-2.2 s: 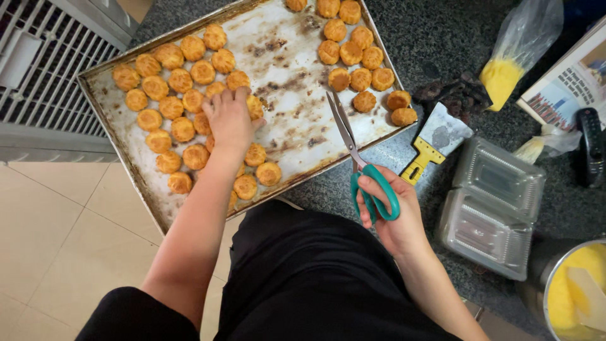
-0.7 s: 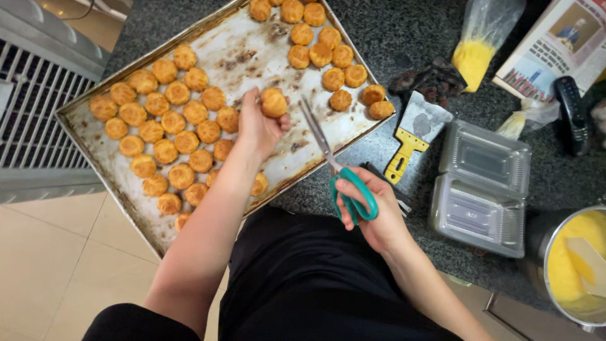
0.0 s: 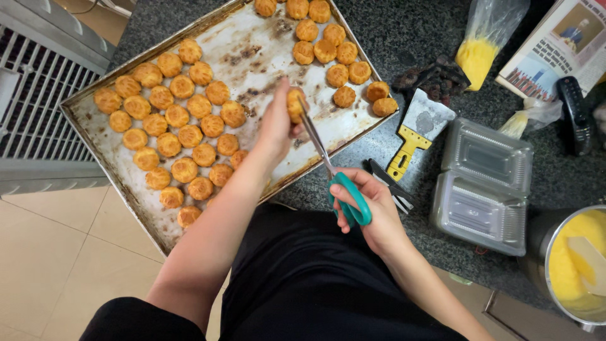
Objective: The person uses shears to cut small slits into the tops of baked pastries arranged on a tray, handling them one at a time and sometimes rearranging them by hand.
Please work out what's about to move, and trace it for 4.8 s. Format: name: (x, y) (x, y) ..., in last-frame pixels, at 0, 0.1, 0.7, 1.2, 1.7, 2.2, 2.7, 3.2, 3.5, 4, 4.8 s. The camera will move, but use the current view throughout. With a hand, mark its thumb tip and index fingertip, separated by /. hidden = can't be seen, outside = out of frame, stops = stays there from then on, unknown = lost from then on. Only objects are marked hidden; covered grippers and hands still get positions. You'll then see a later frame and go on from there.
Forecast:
teal-handled shears: (329, 168) (330, 163) (334, 162) (335, 159) (323, 163) (327, 163) (375, 156) (354, 160) (327, 172) stops
round golden pastry: (295, 105) (301, 108) (301, 106) (268, 113) (241, 127) (250, 133) stops
round golden pastry: (345, 98) (345, 98) (345, 98) (345, 98) (345, 98) (345, 98) (344, 100) (306, 105) (283, 108) (289, 110) (295, 112)
left hand: (281, 79)/(302, 98) (288, 84)/(308, 103) (308, 118)/(309, 85) (282, 125)/(275, 97) (251, 137)/(236, 116) (260, 144)/(243, 122) (346, 112)/(342, 89) (302, 91)/(310, 96) (275, 95)/(288, 92) (282, 106)/(294, 97) (288, 106)/(301, 92)
right hand: (335, 187)/(332, 178) (336, 185)/(332, 175) (335, 183)/(334, 168) (343, 184)/(337, 172) (333, 189)/(327, 176) (335, 188)/(330, 176) (377, 175)/(373, 170) (358, 184)/(353, 173) (333, 194)/(328, 181) (334, 192)/(330, 183) (332, 193)/(328, 176)

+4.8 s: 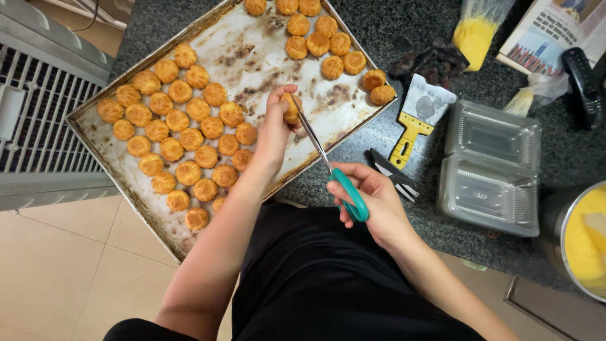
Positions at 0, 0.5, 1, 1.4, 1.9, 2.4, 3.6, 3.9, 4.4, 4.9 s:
teal-handled shears: (327, 162) (327, 160) (339, 157) (338, 160) (370, 146) (368, 150) (334, 159) (333, 161) (357, 145) (362, 146)
round golden pastry: (290, 108) (281, 108) (263, 142) (266, 154) hidden hidden (251, 149) stops
round golden pastry: (331, 67) (331, 67) (331, 67) (331, 67) (335, 70) (321, 91) (302, 103) (298, 105) (281, 145) (285, 169)
left hand: (283, 102)/(295, 87) (293, 121)/(286, 89) (267, 156)/(255, 134) (272, 163)/(261, 146) (336, 91)/(329, 65) (324, 84)/(327, 92) (290, 94)/(300, 82) (308, 124)/(297, 84) (284, 159)/(275, 127) (292, 176)/(279, 148)
right hand: (332, 187)/(328, 170) (341, 187)/(334, 173) (349, 178)/(342, 169) (347, 179)/(342, 173) (374, 165)/(372, 161) (373, 169)/(369, 164) (339, 184)/(335, 167) (338, 186)/(335, 169) (365, 166)/(359, 164) (368, 166)/(363, 162)

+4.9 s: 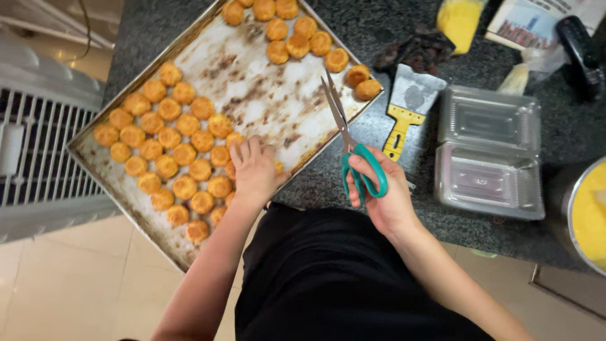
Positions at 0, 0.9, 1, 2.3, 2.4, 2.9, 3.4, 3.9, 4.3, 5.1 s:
teal-handled shears: (347, 139) (408, 128) (394, 127) (316, 154) (316, 154) (322, 155) (324, 154) (327, 155) (332, 150) (416, 118)
round golden pastry: (367, 90) (354, 92) (338, 94) (281, 104) (280, 101) (284, 100) (282, 98) (275, 106) (285, 143) (287, 146)
round golden pastry: (357, 76) (357, 76) (357, 76) (357, 76) (357, 76) (357, 76) (357, 76) (357, 76) (357, 76) (369, 74)
left hand: (288, 175)/(272, 148) (345, 98)/(343, 81) (323, 96)/(329, 85) (259, 80)/(288, 92) (256, 79)/(287, 91) (279, 96)/(275, 75) (292, 115)/(284, 83) (285, 118)/(272, 92) (296, 154)/(280, 132) (367, 89)/(376, 61)
right hand: (355, 159)/(351, 155) (407, 142)/(401, 140) (394, 146)/(388, 140) (327, 179)/(321, 168) (327, 179)/(321, 168) (326, 180)/(322, 162) (334, 178)/(327, 165) (338, 178)/(330, 167) (340, 170)/(336, 163) (416, 137)/(412, 143)

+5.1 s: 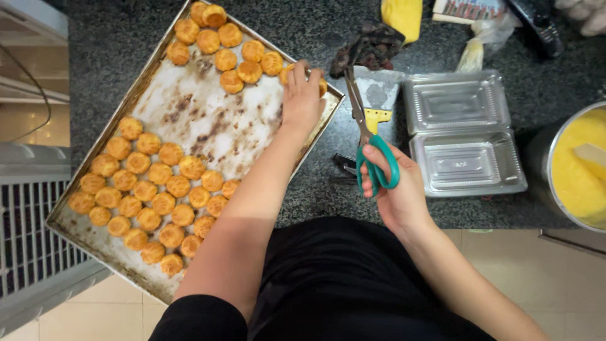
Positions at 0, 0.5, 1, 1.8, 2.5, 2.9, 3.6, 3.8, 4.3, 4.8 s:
teal-handled shears: (364, 130) (319, 152) (278, 186) (284, 182) (286, 180) (295, 171) (310, 153) (321, 149) (298, 163) (283, 182)
round golden pastry: (318, 86) (265, 110) (215, 133) (237, 137) (230, 145) (217, 160) (235, 171) (235, 171) (235, 171) hidden
round golden pastry: (232, 81) (232, 81) (232, 81) (232, 81) (232, 81) (232, 81) (231, 79) (229, 76) (236, 112) (231, 119)
left hand: (320, 101)/(321, 73) (254, 110)/(260, 95) (203, 114)/(228, 121) (226, 121)/(246, 113) (252, 148)/(235, 122) (236, 163)/(210, 143) (241, 95)/(222, 79) (239, 76)/(216, 67) (220, 110)/(235, 105) (203, 106)/(226, 104)
right hand: (368, 150)/(367, 154) (328, 172)/(325, 170) (293, 204)/(289, 199) (292, 205)/(291, 194) (299, 204)/(295, 193) (306, 191)/(304, 184) (320, 174)/(318, 166) (329, 169)/(327, 162) (307, 182)/(303, 174) (296, 203)/(293, 194)

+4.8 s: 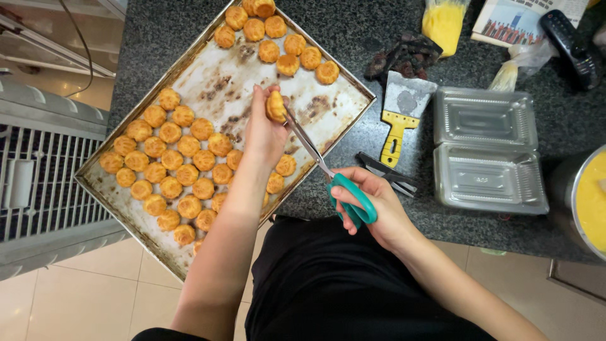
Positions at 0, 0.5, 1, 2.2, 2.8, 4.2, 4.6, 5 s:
teal-handled shears: (325, 168) (328, 166) (331, 165) (326, 166) (322, 168) (355, 150) (333, 154) (333, 164)
round golden pastry: (276, 106) (289, 112) (289, 110) (290, 117) (281, 121) hidden (249, 139) (249, 139)
round golden pastry: (288, 64) (288, 64) (288, 64) (288, 64) (288, 64) (294, 79) (283, 106) (290, 107)
left hand: (255, 89)/(275, 91) (273, 97)/(290, 96) (294, 121)/(285, 89) (296, 131)/(291, 103) (287, 133)/(279, 106) (304, 84)/(296, 69) (268, 89)/(290, 94) (272, 92)/(292, 91)
right hand: (336, 188)/(331, 181) (338, 187)/(332, 180) (334, 187)/(332, 172) (334, 191)/(330, 175) (331, 191)/(327, 178) (362, 166)/(356, 161) (343, 175)/(338, 170) (344, 185)/(339, 179)

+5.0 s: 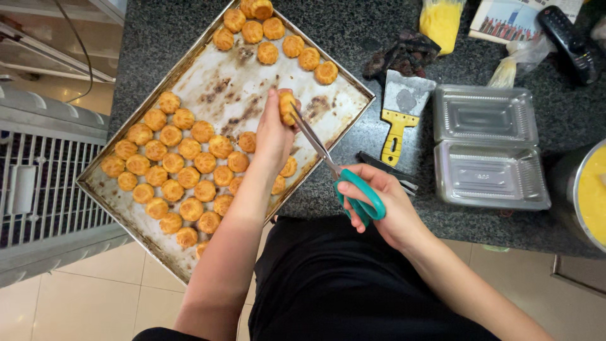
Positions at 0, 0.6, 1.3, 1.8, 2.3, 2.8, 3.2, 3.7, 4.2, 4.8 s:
teal-handled shears: (331, 165) (330, 163) (329, 161) (330, 148) (351, 143) (328, 153) (325, 161) (327, 162) (324, 162) (330, 153)
round golden pastry: (288, 108) (291, 108) (221, 123) (226, 125) (230, 127) (235, 128) stops
round golden pastry: (268, 53) (268, 53) (268, 53) (268, 53) (274, 57) (273, 100) (276, 107) (289, 116) (272, 117) (214, 110)
left hand: (270, 93)/(290, 93) (294, 118)/(286, 92) (232, 134)/(214, 113) (250, 102)/(239, 84) (283, 63)/(268, 46) (258, 89)/(275, 88) (261, 94)/(276, 90) (272, 106)/(287, 99) (284, 130)/(272, 99) (225, 120)/(206, 102)
right hand: (343, 186)/(338, 180) (338, 187)/(333, 172) (338, 180)/(334, 175) (340, 165)/(334, 161) (358, 159)/(353, 157) (337, 173)/(331, 163) (336, 184)/(330, 173) (336, 185)/(330, 173) (337, 186)/(330, 174) (339, 171)/(336, 169)

